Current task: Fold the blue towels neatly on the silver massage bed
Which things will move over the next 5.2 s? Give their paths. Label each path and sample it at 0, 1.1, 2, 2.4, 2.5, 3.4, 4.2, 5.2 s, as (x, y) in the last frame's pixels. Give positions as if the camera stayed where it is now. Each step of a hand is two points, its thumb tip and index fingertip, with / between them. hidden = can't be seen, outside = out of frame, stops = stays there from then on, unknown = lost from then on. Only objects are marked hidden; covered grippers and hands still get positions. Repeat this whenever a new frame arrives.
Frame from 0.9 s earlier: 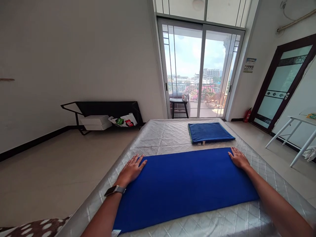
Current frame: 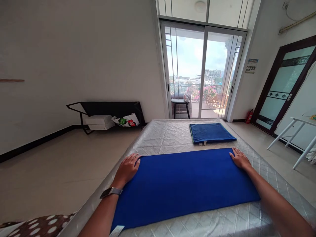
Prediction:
royal blue towel: (186, 182) (186, 182) (186, 170) (192, 168) (194, 167) (188, 174) (167, 183) (164, 183)
left hand: (138, 160)/(141, 156) (147, 156)/(147, 153) (240, 152)/(235, 152) (236, 151)/(232, 148) (235, 150)/(230, 147) (192, 140)/(191, 140) (142, 155)/(138, 158) (140, 158)/(138, 159)
right hand: (230, 152)/(232, 147) (229, 152)/(231, 147) (267, 189)/(265, 192) (267, 186)/(265, 186) (267, 184)/(263, 182) (191, 194)/(182, 193) (106, 223)/(106, 225) (100, 228)/(102, 230)

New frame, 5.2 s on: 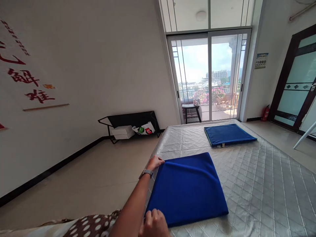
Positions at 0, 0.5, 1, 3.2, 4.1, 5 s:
royal blue towel: (188, 186) (188, 186) (187, 186) (221, 184) (222, 192) (244, 214)
left hand: (164, 162)/(163, 163) (163, 162)/(162, 162) (162, 161)/(161, 161) (191, 147)/(188, 145) (188, 222)/(189, 214) (178, 231)/(184, 224)
right hand: (141, 225)/(143, 228) (138, 226)/(141, 228) (135, 228)/(139, 228) (182, 209)/(180, 212) (264, 213)/(256, 211) (276, 213)/(273, 215)

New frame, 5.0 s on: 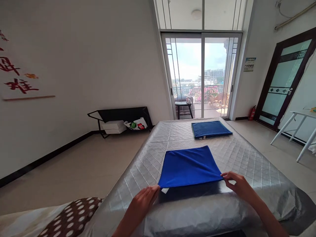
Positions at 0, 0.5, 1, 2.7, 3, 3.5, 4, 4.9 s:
royal blue towel: (189, 167) (184, 205) (190, 167) (192, 163) stops
left hand: (156, 192)/(161, 188) (131, 168)/(140, 162) (157, 133)/(156, 132) (163, 188)/(168, 187) (201, 158)/(203, 156) (191, 152)/(189, 147) (175, 152)/(170, 148) (193, 153)/(191, 148)
right hand: (224, 178)/(223, 180) (236, 155)/(234, 150) (222, 126)/(223, 128) (204, 149)/(205, 144) stops

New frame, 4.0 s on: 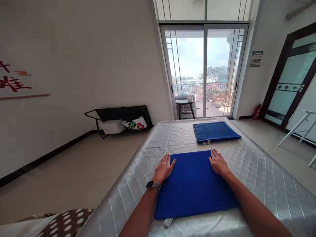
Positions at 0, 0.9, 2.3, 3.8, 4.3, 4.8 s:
left hand: (175, 159)/(169, 154) (196, 161)/(194, 154) (176, 161)/(170, 155) (196, 161)/(192, 154) (177, 161)/(172, 155) (174, 160)/(169, 155)

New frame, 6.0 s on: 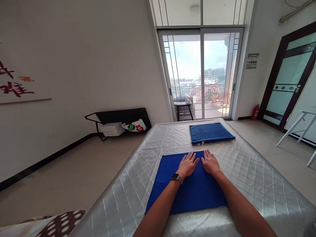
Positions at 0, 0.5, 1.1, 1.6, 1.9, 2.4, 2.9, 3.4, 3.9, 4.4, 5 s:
left hand: (196, 159)/(196, 153) (171, 158)/(168, 154) (171, 158)/(167, 154) (202, 160)/(201, 153) (194, 160)/(190, 154) (173, 162)/(167, 157) (174, 162)/(168, 157) (191, 167)/(187, 158) (184, 172)/(179, 164) (169, 177)/(163, 169) (174, 176)/(168, 167)
right hand: (202, 156)/(204, 150) (202, 156)/(205, 149) (201, 155)/(204, 149) (201, 156)/(203, 149) (201, 156)/(204, 149) (202, 155)/(204, 148) (205, 167)/(208, 158) (204, 167)/(207, 158) (204, 166)/(207, 158) (207, 170)/(208, 161) (207, 182)/(208, 171)

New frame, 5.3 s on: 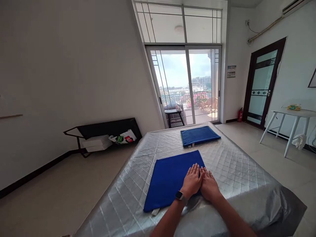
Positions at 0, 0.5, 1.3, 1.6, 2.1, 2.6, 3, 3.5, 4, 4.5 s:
left hand: (202, 175)/(200, 167) (163, 189)/(160, 179) (162, 191)/(156, 182) (159, 191)/(155, 183) (195, 166)/(194, 161) (166, 168)/(161, 164) (166, 168)/(160, 165) (169, 170)/(163, 166) (191, 159)/(188, 155) (165, 164)/(160, 160)
right hand: (199, 180)/(197, 170) (197, 179)/(198, 169) (193, 163)/(196, 157) (193, 164)/(196, 157) (194, 165)/(196, 157) (193, 164)/(196, 157) (192, 159)/(194, 153) stops

